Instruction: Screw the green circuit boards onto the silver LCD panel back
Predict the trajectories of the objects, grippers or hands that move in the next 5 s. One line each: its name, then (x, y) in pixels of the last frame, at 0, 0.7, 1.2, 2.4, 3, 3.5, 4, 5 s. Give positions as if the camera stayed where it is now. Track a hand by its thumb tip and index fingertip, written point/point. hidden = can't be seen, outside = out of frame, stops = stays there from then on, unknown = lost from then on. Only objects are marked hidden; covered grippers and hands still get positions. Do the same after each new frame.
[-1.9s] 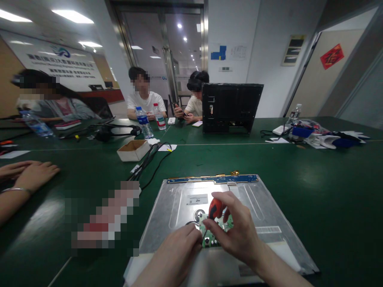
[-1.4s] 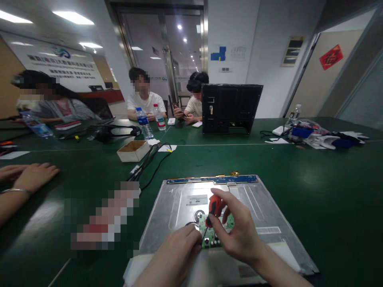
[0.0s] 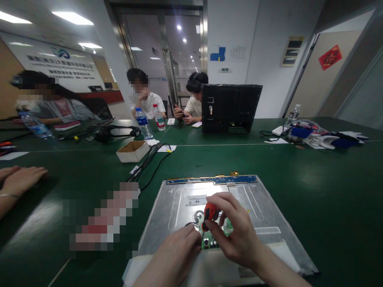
right hand: (212, 223)/(205, 202) (211, 222)/(205, 195) (207, 220)/(204, 202) (209, 223)/(205, 197) (208, 221)/(203, 197) (207, 221)/(204, 198) (208, 223)/(205, 198) (206, 223)/(205, 194)

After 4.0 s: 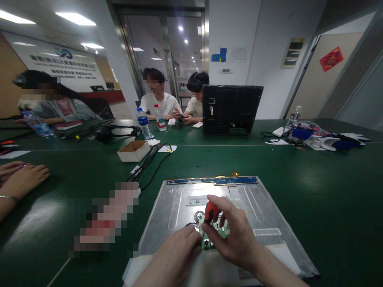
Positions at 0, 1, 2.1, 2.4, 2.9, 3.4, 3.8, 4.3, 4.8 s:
right hand: (208, 224)/(205, 198) (207, 224)/(205, 194) (206, 222)/(205, 194) (210, 222)/(211, 188) (204, 220)/(210, 184) (202, 229)/(203, 200) (207, 228)/(205, 193) (205, 223)/(205, 189) (205, 225)/(203, 190)

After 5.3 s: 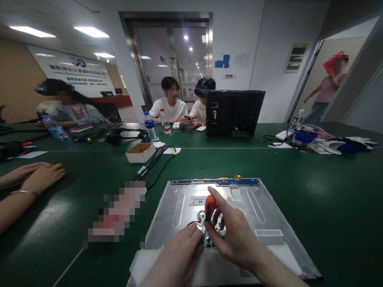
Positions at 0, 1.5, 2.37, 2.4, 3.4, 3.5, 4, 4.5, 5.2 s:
right hand: (209, 224)/(206, 189) (209, 222)/(210, 186) (209, 224)/(207, 191) (208, 224)/(207, 192) (208, 221)/(207, 192) (208, 221)/(208, 190) (213, 222)/(209, 196) (210, 219)/(208, 194) (209, 220)/(207, 191)

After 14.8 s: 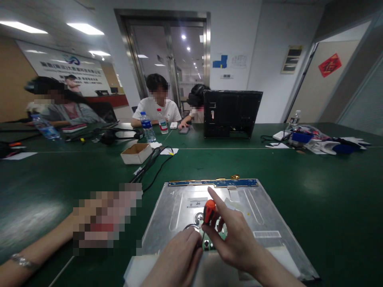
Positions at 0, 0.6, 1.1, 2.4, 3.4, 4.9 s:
right hand: (208, 228)/(207, 190) (206, 223)/(207, 191) (213, 227)/(211, 201) (210, 230)/(206, 198) (209, 229)/(205, 196) (206, 226)/(207, 194)

